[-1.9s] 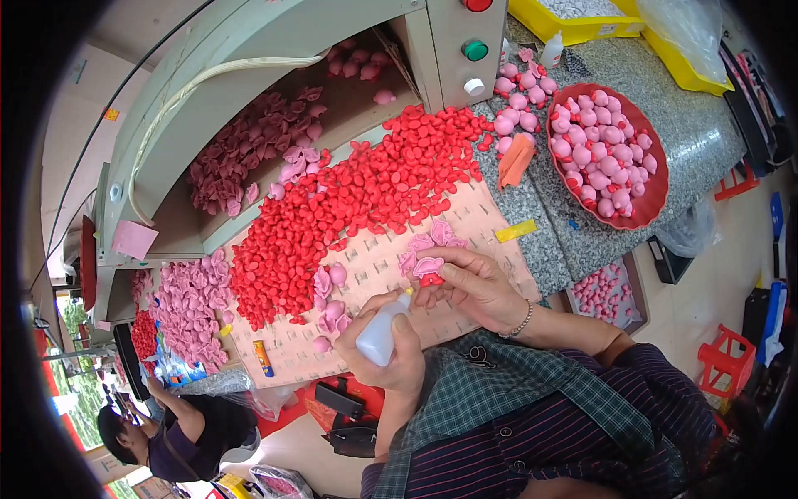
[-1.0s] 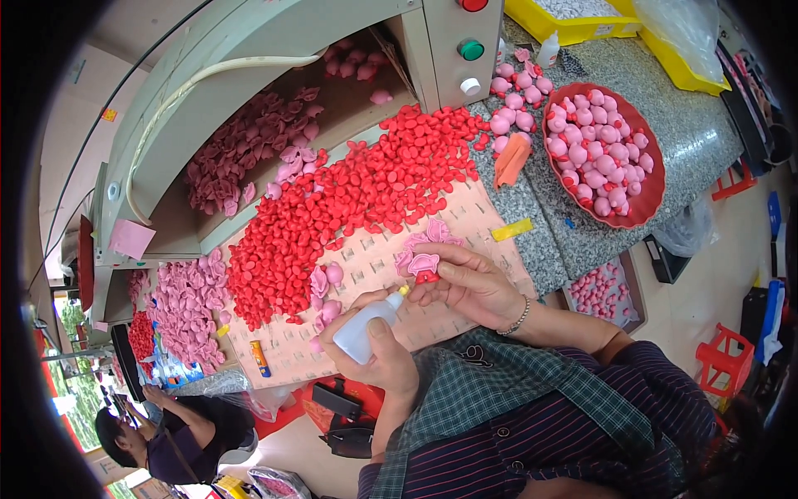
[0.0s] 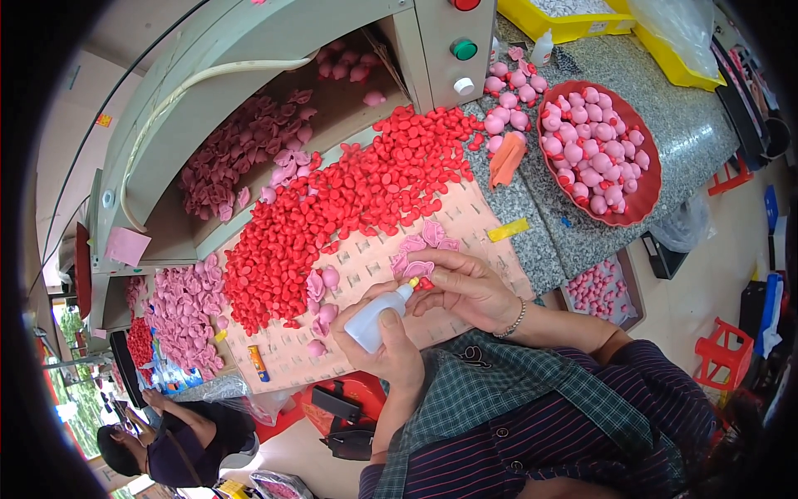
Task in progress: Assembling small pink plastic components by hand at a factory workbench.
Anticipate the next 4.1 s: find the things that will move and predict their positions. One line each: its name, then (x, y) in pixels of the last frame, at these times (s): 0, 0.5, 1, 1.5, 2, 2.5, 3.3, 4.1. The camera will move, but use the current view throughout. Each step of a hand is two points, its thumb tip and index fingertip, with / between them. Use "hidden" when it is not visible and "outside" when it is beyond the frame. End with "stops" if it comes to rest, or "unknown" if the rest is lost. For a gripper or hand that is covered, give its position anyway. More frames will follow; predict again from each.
left hand: (385, 309)/(364, 306) (387, 307)/(365, 304) (386, 310)/(364, 307) (392, 310)/(367, 308) (397, 314)/(368, 313) (400, 315)/(369, 316) (390, 318)/(364, 319) (393, 322)/(368, 323)

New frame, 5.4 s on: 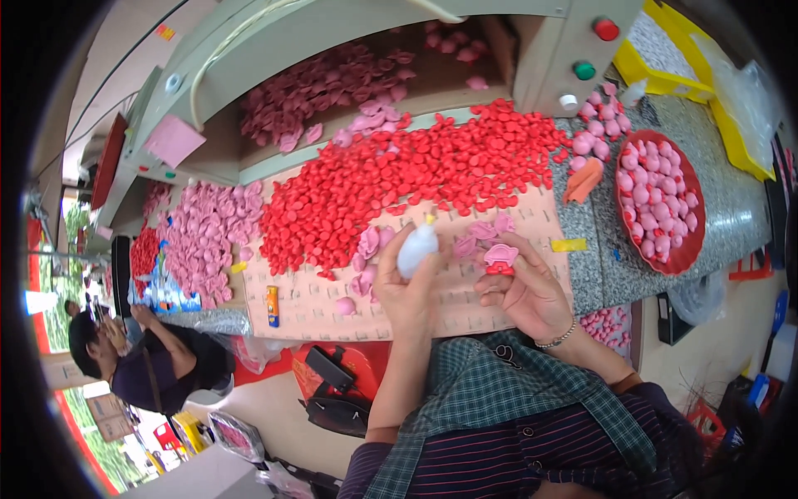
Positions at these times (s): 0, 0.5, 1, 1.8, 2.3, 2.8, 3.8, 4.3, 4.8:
translucent glue bottle with yellow nozzle: (418, 248) (429, 230) stops
pink toy body shell with red feet: (501, 257) (500, 256) (500, 259) (473, 278) (452, 298) (441, 297) (441, 309) stops
pink domed half shell: (344, 306) (344, 306) (344, 306) (354, 315) (356, 318) (386, 325) (438, 307) stops
left hand: (428, 252)/(406, 229) (446, 238)/(419, 216) (355, 308)/(329, 303) (354, 324)/(348, 301) (362, 331)/(353, 307) (393, 333)/(372, 309) (437, 324)/(445, 296) (432, 322)/(439, 296) (431, 324)/(434, 296)
right hand: (519, 259)/(497, 235) (519, 255)/(500, 231) (518, 255)/(498, 233) (493, 270)/(467, 256) (475, 287)/(447, 277) (464, 302)/(436, 279) (454, 305)/(427, 292) (452, 310)/(425, 294) (448, 310)/(426, 301)

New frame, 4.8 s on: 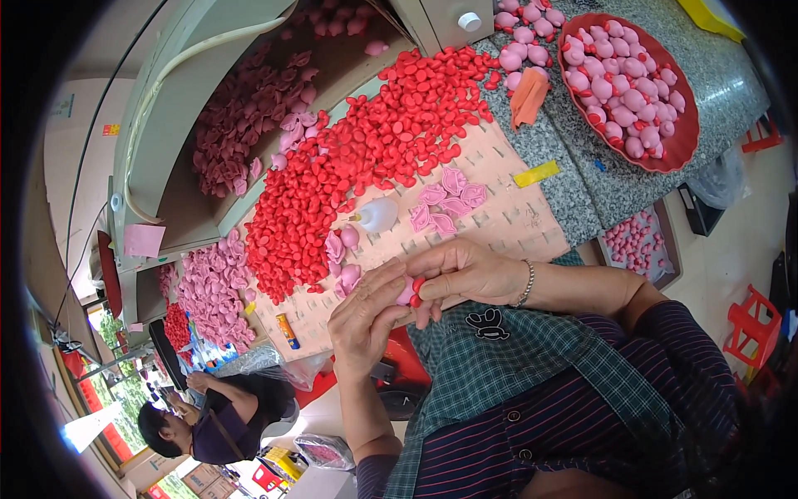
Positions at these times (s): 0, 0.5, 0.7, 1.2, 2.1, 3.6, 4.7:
pink toy body shell with red feet: (411, 292) (411, 290) (410, 291) (410, 289) (410, 290) (428, 284) (427, 274)
pink domed half shell: (404, 291) (403, 289) (403, 290) (404, 288) (405, 289) (426, 286) (425, 275)
left hand: (412, 308)/(401, 281) (403, 305)/(398, 278) (404, 305)/(399, 279) (404, 300)/(398, 277) (413, 289)/(395, 274) (420, 297)/(410, 288) (441, 290)/(409, 270)
right hand: (423, 290)/(400, 287) (424, 286)/(398, 279) (424, 289)/(396, 281) (423, 286)/(395, 275) (421, 286)/(395, 273) (439, 294)/(411, 267) (442, 274)/(421, 259)

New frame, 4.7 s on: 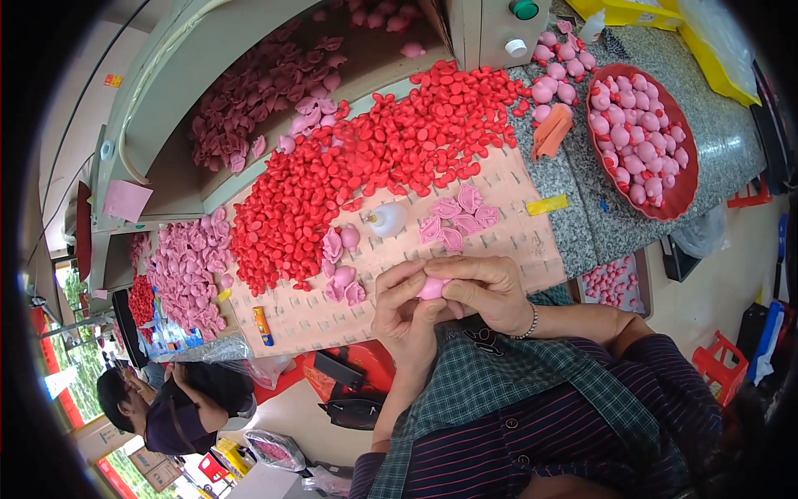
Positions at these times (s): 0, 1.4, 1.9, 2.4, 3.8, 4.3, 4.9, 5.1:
pink toy body shell with red feet: (433, 287) (438, 300) (436, 296) (428, 289) (430, 289) (442, 269) stops
pink domed half shell: (430, 288) (437, 303) (435, 297) (427, 292) (430, 290) (442, 265) stops
left hand: (445, 305)/(415, 280) (445, 309)/(424, 301) (433, 303)/(414, 282) (428, 295)/(408, 262) (418, 297)/(413, 283) (425, 283)/(424, 260) (447, 279)/(427, 257) (444, 286)/(426, 261)
right hand: (447, 289)/(429, 272) (448, 308)/(436, 295) (445, 304)/(434, 286) (438, 300)/(430, 285) (438, 300)/(427, 277) (452, 266)/(436, 253) (452, 252)/(443, 260) (453, 252)/(441, 263)

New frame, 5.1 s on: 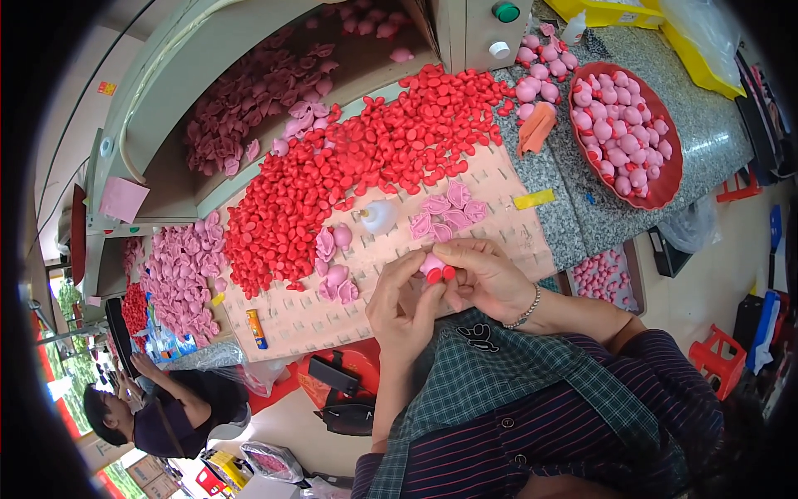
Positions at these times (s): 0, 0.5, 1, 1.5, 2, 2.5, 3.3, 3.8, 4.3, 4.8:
pink toy body shell with red feet: (435, 267) (445, 279) (429, 277) (408, 284) (419, 278) (443, 263) (425, 272) (430, 264) (431, 263) (426, 268)
pink domed half shell: (431, 263) (441, 277) (426, 274) (417, 283) (416, 274) (438, 260) (421, 268) (425, 260) (426, 260) (422, 265)
left hand: (435, 281)/(417, 257) (436, 290)/(430, 280) (431, 289)/(415, 275) (403, 296)/(393, 287) (415, 290)/(400, 288) (439, 281)/(423, 269) (420, 282)/(406, 277) (423, 277)/(411, 273) (424, 276)/(416, 270) (417, 282)/(407, 272)
right hand: (444, 247)/(432, 258) (447, 258)/(432, 271) (441, 259)/(423, 269) (418, 294)/(410, 268) (431, 288)/(418, 262) (444, 272)/(426, 250) (431, 282)/(413, 258) (435, 273)/(417, 252) (436, 271)/(418, 252) (433, 277)/(417, 244)

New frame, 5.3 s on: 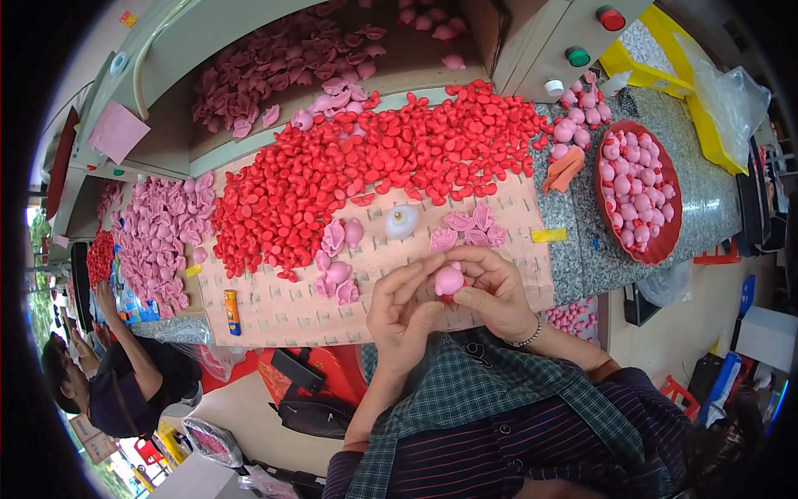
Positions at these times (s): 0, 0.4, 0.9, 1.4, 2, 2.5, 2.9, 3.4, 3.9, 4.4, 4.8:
pink toy body shell with red feet: (449, 282) (448, 291) (448, 284) (446, 294) (467, 267) (488, 246) (490, 249) (625, 193) hidden hidden hidden
pink domed half shell: (449, 279) (448, 291) (448, 284) (446, 296) (468, 265) (488, 242) (488, 245) (629, 191) hidden hidden hidden
pink hollow half shell: (451, 253) (451, 253) (451, 253) (451, 253) (451, 253) (451, 253) (451, 253) (451, 253) (451, 253) (474, 278) (481, 279)
left hand: (443, 301)/(419, 269) (440, 301)/(430, 290) (436, 302)/(428, 276) (433, 289)/(420, 264) (422, 282)/(433, 275) (421, 277)/(434, 279) (424, 279)/(435, 281) (426, 285)/(430, 283) (449, 270)/(437, 258) (467, 291)/(462, 275) (368, 239)/(359, 227)
right hand: (458, 291)/(445, 255) (455, 305)/(446, 274) (452, 302)/(448, 275) (444, 305)/(438, 286) (477, 275)/(464, 247) (513, 236)/(482, 222) (514, 240)/(489, 228) (636, 202)/(635, 182) (626, 193)/(641, 177) (474, 282)/(461, 264) (491, 276)/(479, 270)

